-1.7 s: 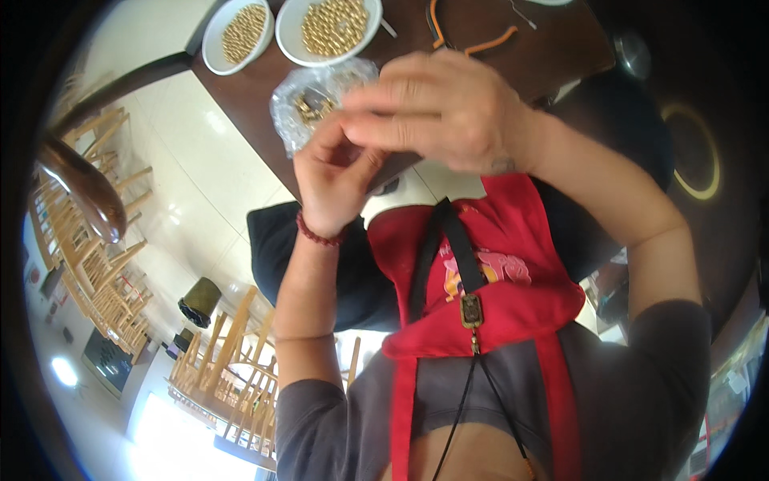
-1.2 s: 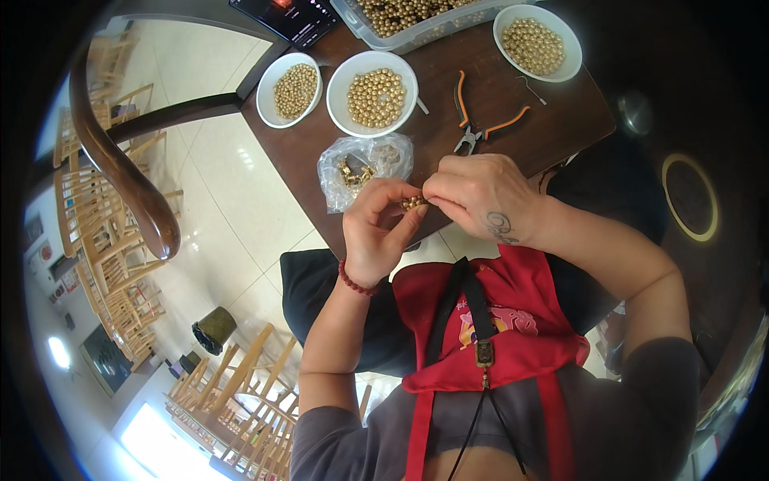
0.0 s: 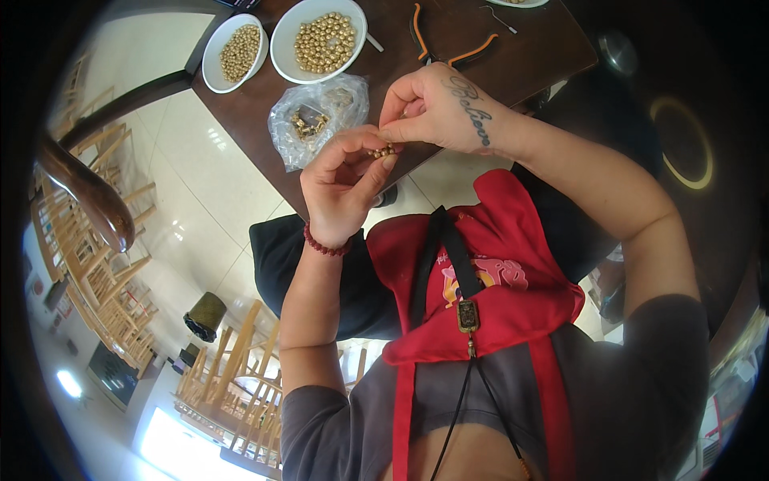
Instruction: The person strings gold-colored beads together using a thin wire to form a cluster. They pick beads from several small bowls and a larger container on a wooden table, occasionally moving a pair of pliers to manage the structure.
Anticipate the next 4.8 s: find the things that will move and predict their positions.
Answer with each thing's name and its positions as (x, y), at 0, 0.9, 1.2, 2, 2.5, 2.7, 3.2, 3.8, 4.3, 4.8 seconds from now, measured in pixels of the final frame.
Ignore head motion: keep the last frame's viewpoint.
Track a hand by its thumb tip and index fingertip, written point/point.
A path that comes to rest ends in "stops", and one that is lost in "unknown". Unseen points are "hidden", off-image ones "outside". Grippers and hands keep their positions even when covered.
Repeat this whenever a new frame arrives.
gold bead cluster on thin wire: (383, 152) (364, 140) (363, 140) (363, 138) (359, 137) (359, 144) (367, 140) (369, 140) (379, 163) (384, 172)
left hand: (390, 162)/(384, 142) (374, 151)/(359, 129) (376, 150)/(362, 129) (373, 149)/(361, 130) (362, 149)/(348, 128) (363, 157)/(348, 136) (366, 149)/(358, 126) (365, 154)/(356, 130) (368, 174)/(370, 148) (375, 183)/(356, 139)
right hand: (387, 134)/(392, 132) (390, 137)/(390, 135) (392, 139)/(385, 130) (391, 127)/(393, 129) (391, 136)/(388, 133) (392, 144)/(388, 141) (397, 139)/(393, 137) (401, 136)/(396, 133) (406, 151)/(377, 140) (392, 164)/(391, 154)

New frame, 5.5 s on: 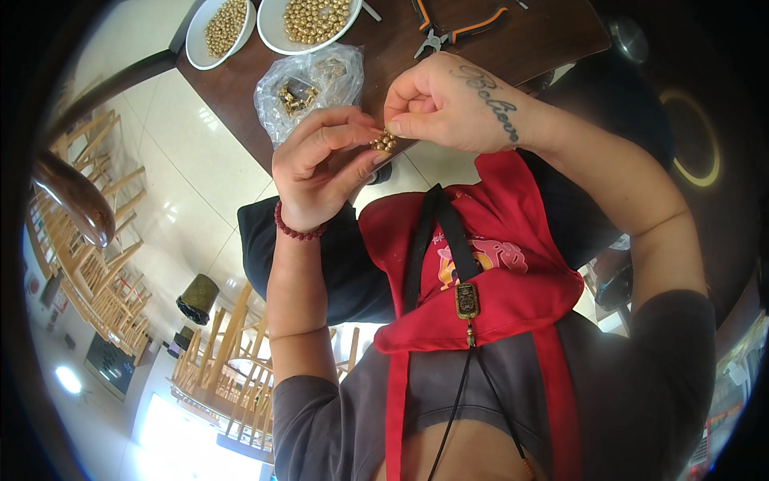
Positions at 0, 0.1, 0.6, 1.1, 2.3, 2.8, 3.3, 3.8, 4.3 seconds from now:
gold bead cluster on thin wire: (383, 142) (386, 144) (385, 137) (376, 134) (387, 140) (371, 136) (371, 139) (362, 135) (364, 134)
left hand: (377, 155)/(372, 133) (380, 154)/(373, 134) (383, 151)/(376, 139) (383, 144)/(365, 129) (388, 152)/(396, 130) (369, 145)/(368, 115) (375, 151)/(378, 122) (363, 147)/(363, 124) (363, 148)/(361, 126)
right hand: (403, 129)/(409, 133) (400, 129)/(407, 133) (398, 131)/(399, 136) (407, 128)/(406, 125) (400, 97)/(402, 95) (397, 110)/(405, 107) (400, 108)/(405, 104) (410, 112)/(414, 106) (408, 122)/(401, 115)

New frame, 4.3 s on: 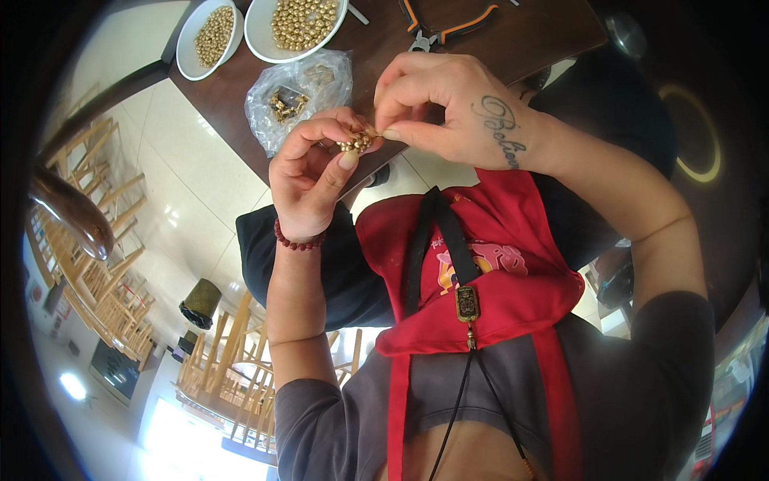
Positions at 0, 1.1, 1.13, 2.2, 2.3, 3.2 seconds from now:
gold bead cluster on thin wire: (356, 143) (373, 146) (374, 147) (370, 168) (373, 167) (368, 161)
left hand: (355, 156)/(352, 135) (369, 153)/(374, 130) (368, 154)/(373, 131) (380, 176)/(370, 158) (381, 176)/(372, 158) (375, 169)/(367, 154)
right hand: (400, 129)/(392, 122) (401, 135)/(395, 126) (402, 137)/(395, 128) (415, 144)/(388, 152) (418, 145)/(391, 153) (422, 146)/(399, 149)

